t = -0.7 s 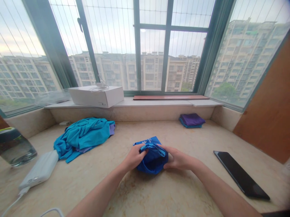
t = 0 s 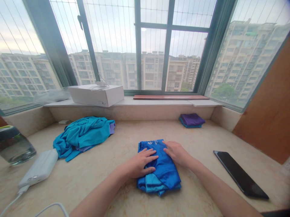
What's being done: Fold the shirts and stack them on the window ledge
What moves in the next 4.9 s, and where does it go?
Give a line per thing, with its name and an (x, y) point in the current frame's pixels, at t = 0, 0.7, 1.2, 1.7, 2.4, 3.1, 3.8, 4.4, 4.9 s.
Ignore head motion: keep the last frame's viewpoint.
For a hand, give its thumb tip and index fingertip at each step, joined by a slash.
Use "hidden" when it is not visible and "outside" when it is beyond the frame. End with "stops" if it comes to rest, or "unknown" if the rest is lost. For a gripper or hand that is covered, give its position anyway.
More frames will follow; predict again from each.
royal blue printed shirt: (159, 167) (158, 158) (157, 159) (154, 161) (155, 163) (154, 170) (151, 160) stops
left hand: (154, 171)/(159, 158) (155, 170)/(162, 164) (152, 158)/(152, 157) (154, 161)/(152, 138) (148, 170)/(149, 153) (146, 163)/(158, 155) (142, 159)/(146, 153) (145, 165)/(147, 152) (152, 170)/(149, 150)
right hand: (164, 150)/(161, 143) (165, 147)/(162, 134) (159, 151)/(157, 145) (160, 158)/(151, 157) (166, 171)/(158, 161) (156, 186)/(149, 186) (158, 174)/(153, 171) (155, 174)/(149, 161) (158, 164)/(154, 158)

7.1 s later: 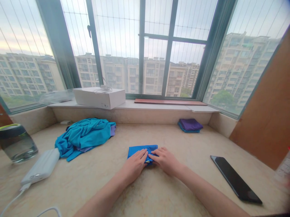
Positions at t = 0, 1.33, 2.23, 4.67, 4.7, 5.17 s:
royal blue printed shirt: (143, 154) (167, 166) (157, 154) (191, 123) (190, 123) (187, 124)
left hand: (146, 164)/(150, 154) (154, 166)/(162, 166) (160, 158)/(159, 150) unknown
right hand: (153, 161)/(149, 157) (168, 144)/(152, 154) (161, 150)/(157, 145) (183, 121)/(187, 120) (183, 120)/(187, 120) (163, 138)/(161, 132)

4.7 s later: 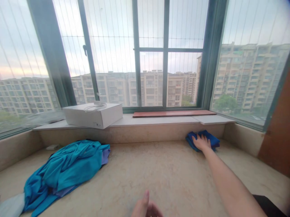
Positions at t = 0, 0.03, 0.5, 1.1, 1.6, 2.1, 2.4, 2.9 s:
royal blue printed shirt: (204, 140) (203, 140) (205, 148) stops
turquoise T-shirt with logos: (68, 167) (68, 167) (68, 167) (69, 168) (55, 182) (112, 189) (154, 181) (157, 196)
right hand: (193, 136)/(197, 134) (193, 135)/(197, 135) (171, 165)/(168, 156) (168, 199)/(163, 192) (165, 208)/(157, 193) (184, 174)/(173, 171) (214, 157)/(199, 154) (196, 158)/(194, 154)

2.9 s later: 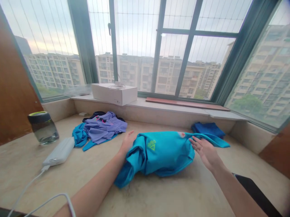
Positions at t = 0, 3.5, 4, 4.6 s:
turquoise T-shirt with logos: (161, 154) (237, 208) outside (167, 173)
left hand: (138, 133)/(136, 132) (189, 199)/(197, 173) (209, 197)/(209, 168) (138, 115)/(136, 112)

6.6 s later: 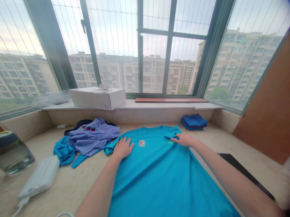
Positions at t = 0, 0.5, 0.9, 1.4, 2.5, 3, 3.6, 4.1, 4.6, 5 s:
turquoise T-shirt with logos: (156, 174) (154, 167) (157, 160) (160, 160) (162, 163) (159, 166) (154, 169) (155, 167) (157, 166) (159, 165)
left hand: (133, 143)/(130, 138) (134, 137)/(132, 137) (146, 132)/(143, 128) (152, 133)/(148, 129) unknown
right hand: (171, 139)/(174, 136) (176, 133)/(175, 136) (168, 136)/(170, 133) (172, 134)/(175, 131) (163, 134)/(166, 130) (164, 135)/(167, 131) unknown

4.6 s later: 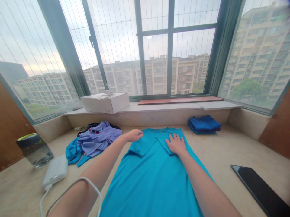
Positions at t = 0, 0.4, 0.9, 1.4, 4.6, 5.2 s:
turquoise T-shirt with logos: (155, 174) (159, 172) (162, 172) (162, 173) (160, 202) (163, 198)
left hand: (146, 134)/(146, 134) (153, 143)/(151, 137) (154, 141)/(155, 136) (156, 142)/(154, 136) unknown

